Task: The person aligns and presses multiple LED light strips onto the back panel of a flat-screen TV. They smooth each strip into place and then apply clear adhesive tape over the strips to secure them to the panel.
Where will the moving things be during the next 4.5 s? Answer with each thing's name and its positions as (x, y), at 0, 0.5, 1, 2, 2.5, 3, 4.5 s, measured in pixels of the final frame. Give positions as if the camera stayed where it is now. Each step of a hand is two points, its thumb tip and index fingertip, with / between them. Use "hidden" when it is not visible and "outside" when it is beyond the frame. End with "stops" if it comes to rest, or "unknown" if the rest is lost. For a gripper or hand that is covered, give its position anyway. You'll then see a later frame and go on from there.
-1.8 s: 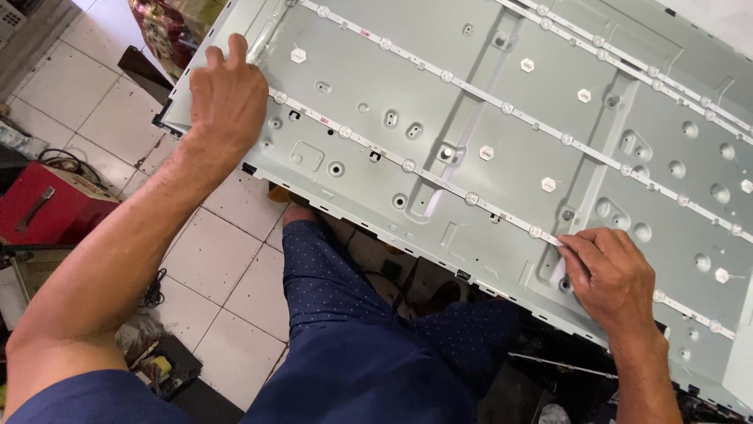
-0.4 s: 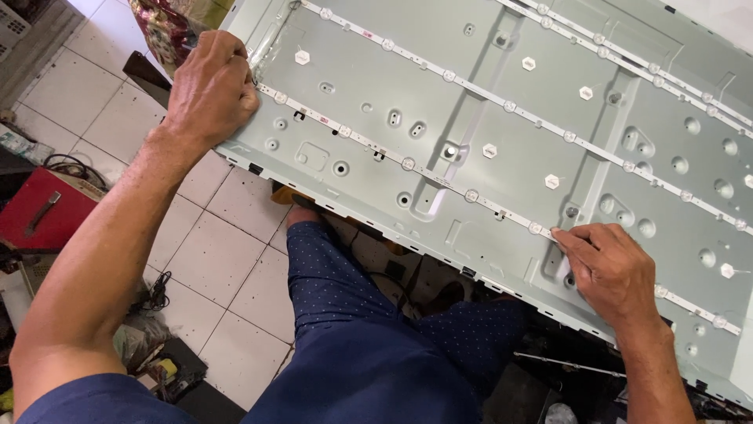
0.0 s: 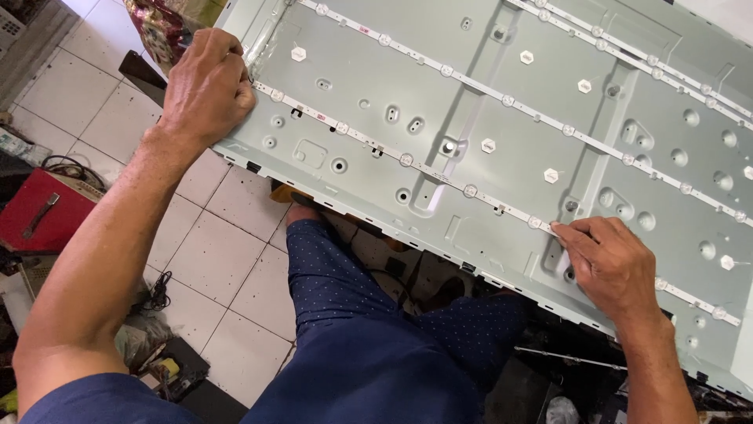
left hand: (239, 82)/(232, 81) (243, 84)/(234, 80) (241, 84)/(233, 80) (244, 83)/(236, 84) (248, 81)/(238, 82) (254, 91)/(241, 86) (300, 138)/(297, 99)
right hand: (571, 233)/(554, 229) (461, 190)/(464, 172) (438, 170)/(427, 164) stops

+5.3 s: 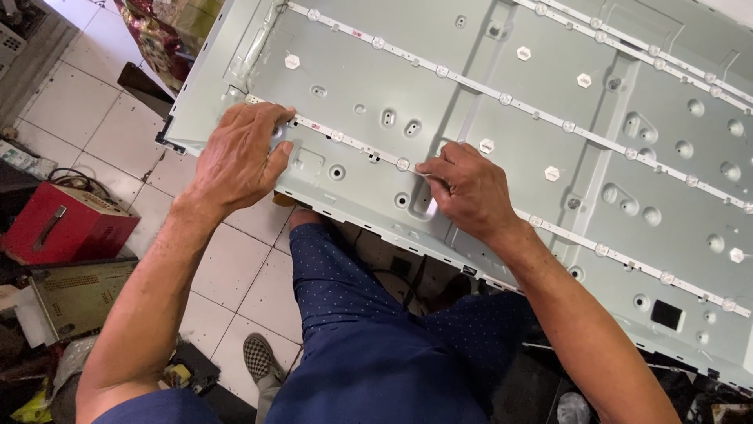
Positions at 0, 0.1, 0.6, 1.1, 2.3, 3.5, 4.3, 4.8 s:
left hand: (288, 147)/(288, 120) (288, 147)/(290, 120) (307, 156)/(305, 130) (343, 177)/(337, 141) (372, 189)/(368, 160) (372, 250)/(367, 125) (362, 237)/(376, 163) (383, 246)/(393, 165)
right hand: (431, 176)/(423, 174) (430, 177)/(423, 174) (431, 175)/(422, 173) (432, 173)/(423, 172) (427, 177)/(421, 175) (428, 178)/(422, 174) (546, 207)/(542, 197) (567, 234)/(561, 235)

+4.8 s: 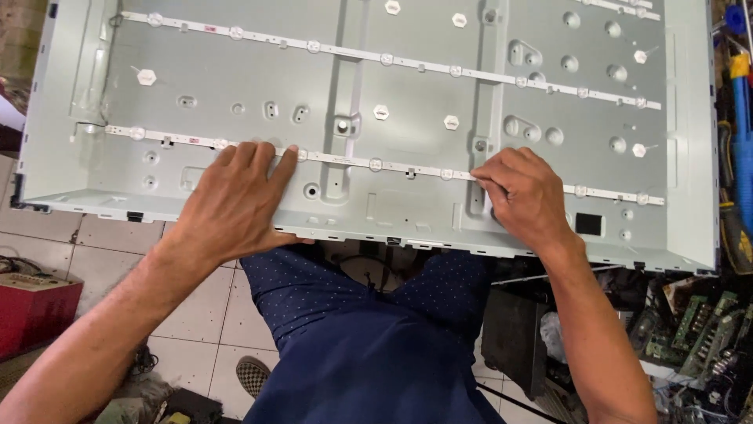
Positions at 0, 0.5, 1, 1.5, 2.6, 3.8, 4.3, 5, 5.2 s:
left hand: (303, 242)/(287, 157) (305, 241)/(286, 158) (308, 240)/(286, 157) (305, 243)/(284, 157) (301, 245)/(289, 153) (388, 167)/(381, 163) (390, 164)/(386, 160) stops
right hand: (479, 176)/(473, 179) (436, 183)/(435, 171) (387, 260)/(410, 168) (510, 201)/(521, 162) (538, 188)/(545, 185) (477, 182)/(488, 178) (487, 177)/(492, 167) (629, 194)/(617, 186) (628, 194)/(618, 188)

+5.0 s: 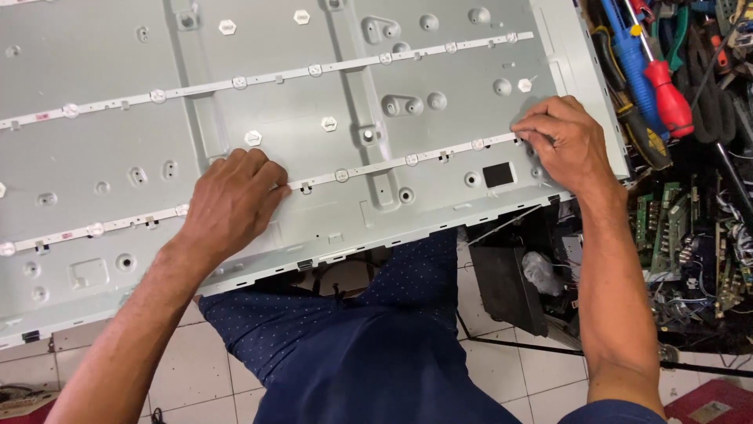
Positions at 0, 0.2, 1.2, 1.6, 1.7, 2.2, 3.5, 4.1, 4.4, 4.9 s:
left hand: (286, 186)/(275, 184) (284, 185)/(275, 183) (279, 188)/(278, 187) (281, 187)/(278, 186) (281, 187)/(279, 187) (281, 187)/(280, 188) (329, 272)/(296, 204) (329, 274)/(294, 204) (330, 273)/(299, 201) (332, 271)/(292, 212)
right hand: (527, 132)/(513, 129) (526, 133)/(514, 130) (529, 146)/(520, 133) (498, 214)/(532, 112) (497, 222)/(531, 113) (496, 210)/(526, 119) (501, 205)/(515, 123) (509, 231)/(549, 109) (505, 224)/(531, 112) (509, 212)/(527, 119)

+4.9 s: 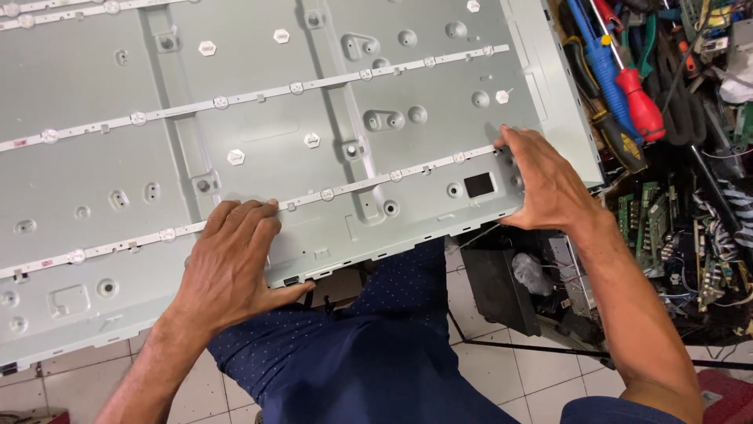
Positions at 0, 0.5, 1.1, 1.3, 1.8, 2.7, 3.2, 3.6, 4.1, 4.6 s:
white LED light strip: (278, 206) (279, 206) (277, 206) (277, 209) (278, 204) (273, 209) (265, 214) (265, 216) (261, 217) (273, 208)
left hand: (318, 288)/(276, 230) (318, 293)/(286, 212) (316, 289)/(286, 214) (317, 289)/(285, 215) (315, 287)/(284, 215) (78, 273)/(77, 258) (83, 253)/(87, 251) (88, 256)/(84, 254) stops
right hand: (492, 220)/(503, 131) (503, 241)/(511, 124) (501, 240)/(475, 129) (500, 239)/(473, 131) (501, 239)/(476, 133) (293, 202)/(276, 181) (271, 213)/(264, 200) (175, 244)/(173, 224) (156, 242)/(146, 242) (274, 183)/(263, 179)

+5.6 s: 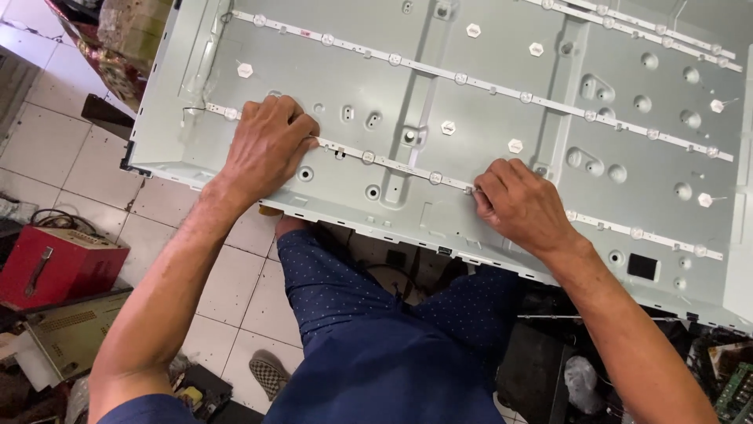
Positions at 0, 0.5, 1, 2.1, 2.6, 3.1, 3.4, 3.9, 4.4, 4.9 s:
left hand: (316, 137)/(311, 135) (312, 140)/(310, 138) (311, 139)/(311, 142) (262, 223)/(247, 129) (258, 208)/(255, 135) (258, 206)/(258, 130) (259, 208)/(254, 134) (266, 214)/(262, 127) (315, 232)/(321, 140) (293, 196)/(287, 130)
right hand: (480, 189)/(485, 189) (448, 187)/(448, 181) (351, 157)/(357, 156) (347, 168)/(349, 156) (327, 201)/(342, 143) (322, 238)/(320, 131) (323, 240)/(322, 131) (331, 251)/(335, 126) (363, 256)/(382, 144) (365, 256)/(381, 148)

